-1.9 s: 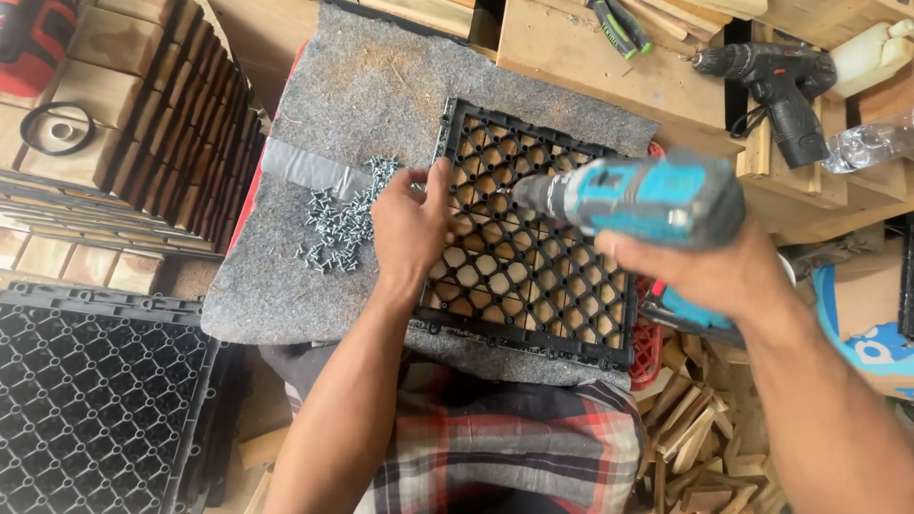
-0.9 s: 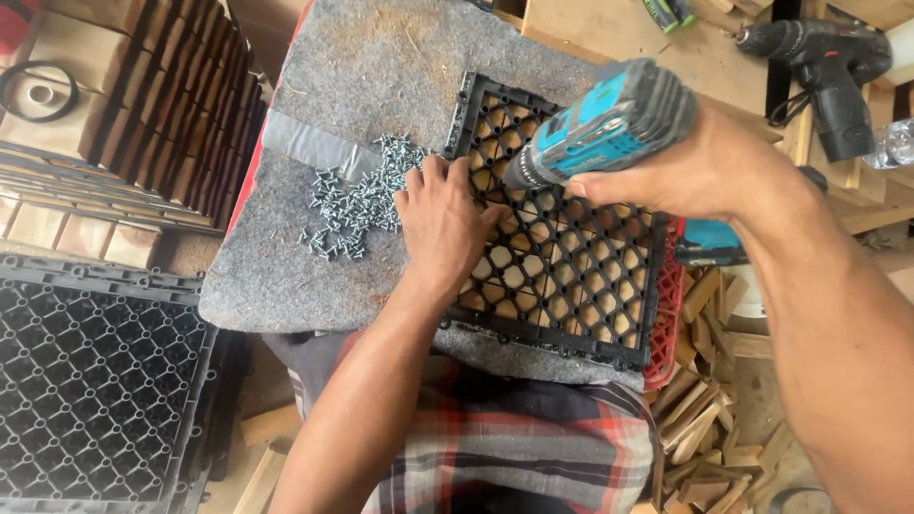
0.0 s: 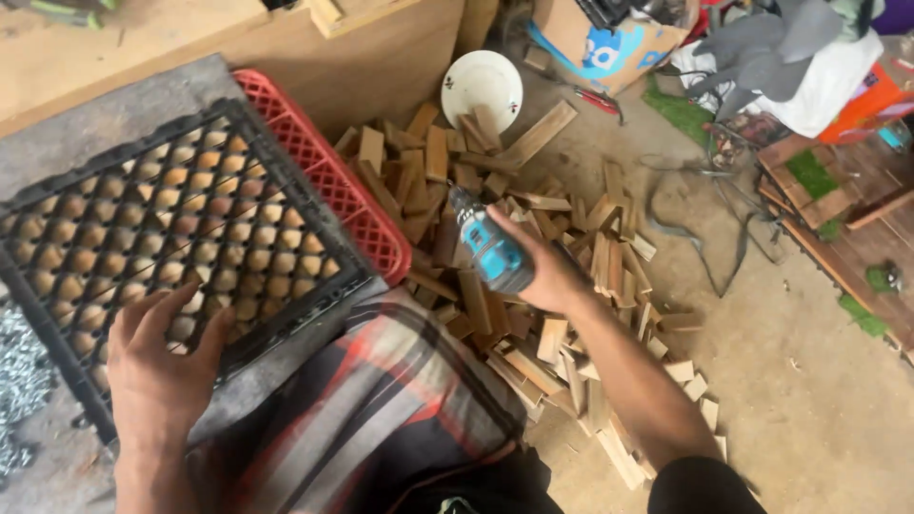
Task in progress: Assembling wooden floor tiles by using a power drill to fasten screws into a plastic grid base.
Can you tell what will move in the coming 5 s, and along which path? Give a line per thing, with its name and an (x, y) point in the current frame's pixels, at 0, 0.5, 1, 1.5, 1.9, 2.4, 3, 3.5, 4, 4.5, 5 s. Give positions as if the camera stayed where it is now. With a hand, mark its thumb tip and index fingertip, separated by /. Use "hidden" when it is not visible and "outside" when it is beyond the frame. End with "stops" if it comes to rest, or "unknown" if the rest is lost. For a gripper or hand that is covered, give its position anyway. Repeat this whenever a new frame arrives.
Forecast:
teal cordless drill: (494, 251) (494, 287) (455, 306) stops
wooden slat tile with black plastic grid base: (179, 257) (189, 239) (187, 250) (175, 252) (168, 262) (85, 199) (65, 68) (123, 167) (178, 213) (91, 162) (177, 253)
left hand: (223, 314)/(192, 286) (244, 393)/(176, 320) (211, 403)/(169, 329) (197, 391)/(128, 318) (202, 392)/(155, 316) outside/(9, 272) outside outside outside/(10, 305) outside (42, 321)/(45, 301)
right hand: (492, 282)/(485, 211) (513, 302)/(484, 252) (354, 303)/(312, 251) (342, 297)/(281, 262) (338, 298)/(275, 270) (247, 189)/(197, 166) (175, 57)/outside (287, 97)/(276, 89) (334, 143)/(323, 125) (261, 170)/(228, 117) (286, 187)/(254, 193)

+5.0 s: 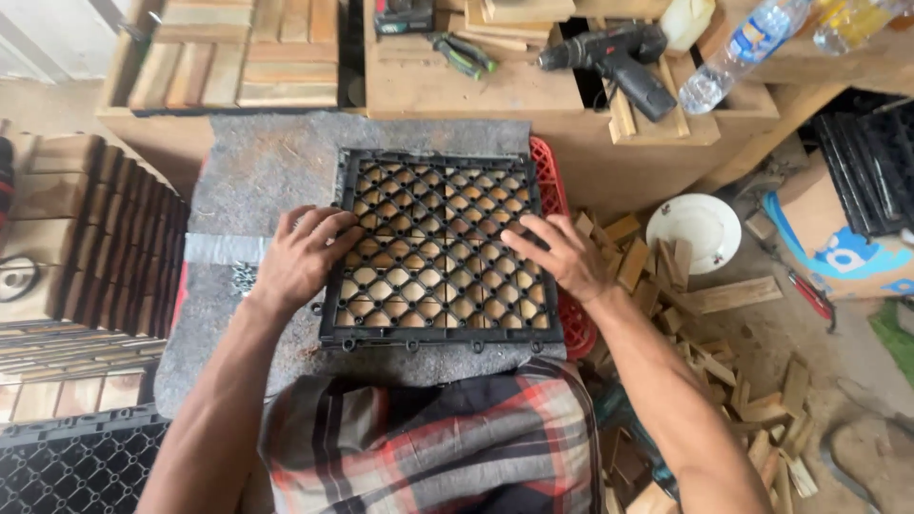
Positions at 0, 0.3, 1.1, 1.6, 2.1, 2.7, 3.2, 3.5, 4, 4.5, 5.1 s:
teal cordless drill: (614, 414) (614, 414) (624, 405) (686, 315) (585, 281) (569, 177) (522, 155) (521, 156) (509, 153) (485, 177) (632, 360)
left hand: (347, 247)/(356, 235) (284, 265)/(307, 227) unknown
right hand: (532, 242)/(509, 235) (608, 266)/(587, 229) (628, 420)/(623, 364) (657, 326)/(666, 309) (564, 294)/(580, 277) (590, 234)/(586, 212) (565, 209)/(567, 209) (562, 209)/(566, 213) (552, 202)/(547, 198) (533, 218)/(520, 194) (634, 388)/(629, 325)

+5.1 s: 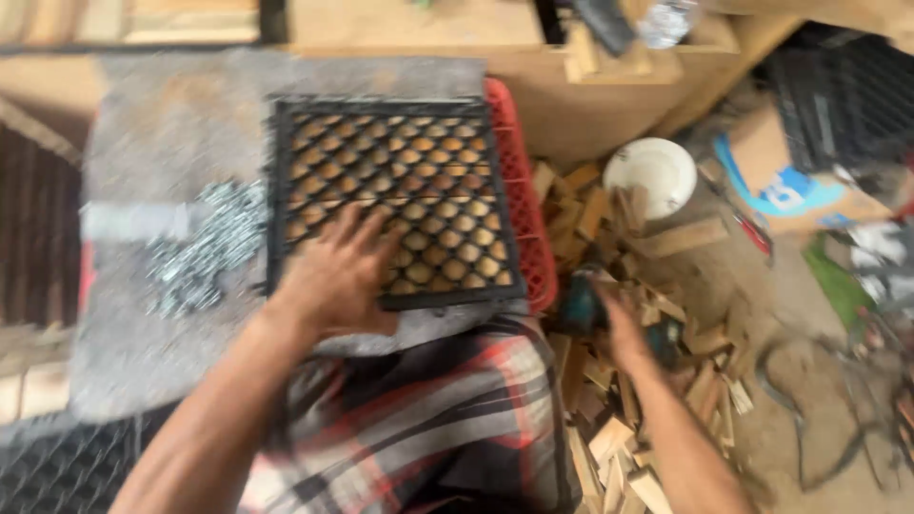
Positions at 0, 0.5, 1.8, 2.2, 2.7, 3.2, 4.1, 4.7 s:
teal cordless drill: (593, 307) (569, 327) (628, 370) stops
wooden slat tile with black plastic grid base: (393, 203) (419, 132) (396, 214) (383, 206) (360, 220) (370, 212) (396, 210) (400, 205)
left hand: (392, 323)/(400, 235) (448, 202)/(413, 151) (264, 164)/(167, 139) (249, 201)/(256, 200) (237, 208)/(244, 213) (230, 229)/(235, 220) (248, 251)/(247, 223) (256, 265)/(262, 214)
right hand: (594, 334)/(588, 273) (576, 341)/(578, 295) (519, 236)/(540, 190) (519, 268)/(538, 197) (535, 304)/(515, 222) (536, 238)/(525, 205) (514, 212)/(508, 194) (519, 218)/(516, 198)

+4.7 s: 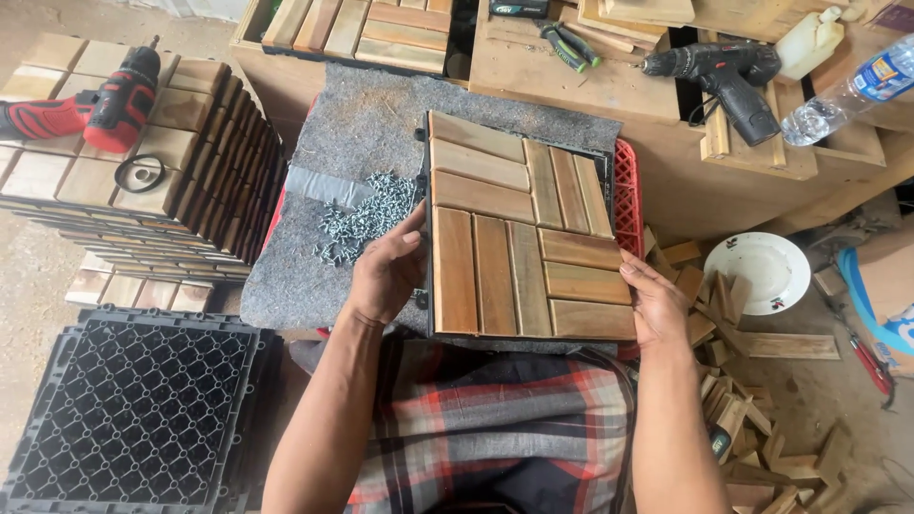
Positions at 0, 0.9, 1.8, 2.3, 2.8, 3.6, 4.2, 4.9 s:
wooden slat tile with black plastic grid base: (528, 228) (500, 200) (359, 123) outside outside outside stops
left hand: (413, 243)/(423, 206) (396, 251)/(359, 184) (224, 175)/(228, 156) (296, 40)/(268, 21) (308, 34)/(257, 2) (318, 85)/(291, 56) (500, 334)/(510, 270) (495, 328)/(487, 266)
right hand: (627, 270)/(627, 252) (585, 285)/(606, 237) (448, 145)/(451, 149) (422, 64)/(449, 41) (399, 51)/(424, 27) (424, 127)/(426, 87) (599, 312)/(615, 283) (592, 307)/(611, 282)

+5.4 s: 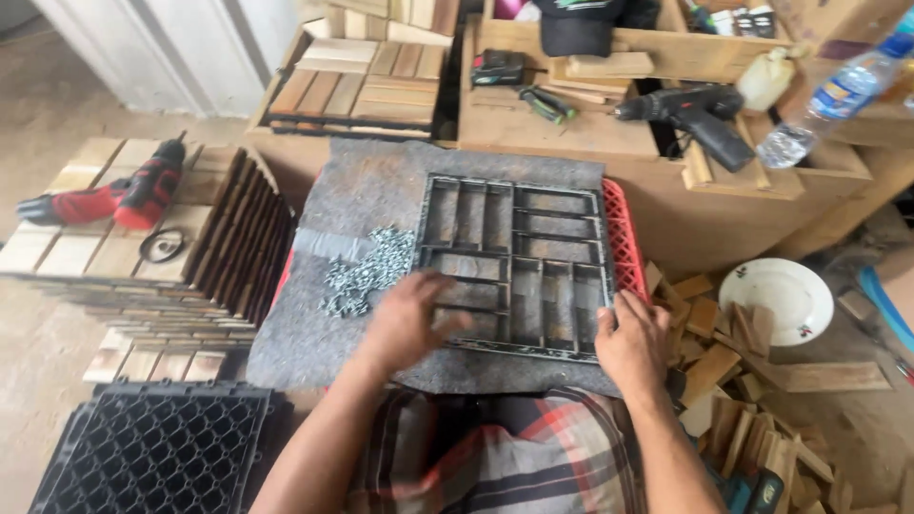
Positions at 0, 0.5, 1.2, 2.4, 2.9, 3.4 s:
pile of small silver screws: (368, 271) (387, 257) (382, 278) (360, 250) (353, 252) (346, 253)
left hand: (462, 324)/(448, 283) (409, 280)/(340, 238) (393, 257)/(392, 251) (386, 253)/(365, 235) (374, 274)/(339, 237) (436, 267)/(405, 222)
right hand: (602, 314)/(615, 297) (620, 300)/(628, 289) (618, 299)/(630, 286) (483, 321)/(472, 284) (324, 256)/(337, 229) (494, 263)/(515, 233)

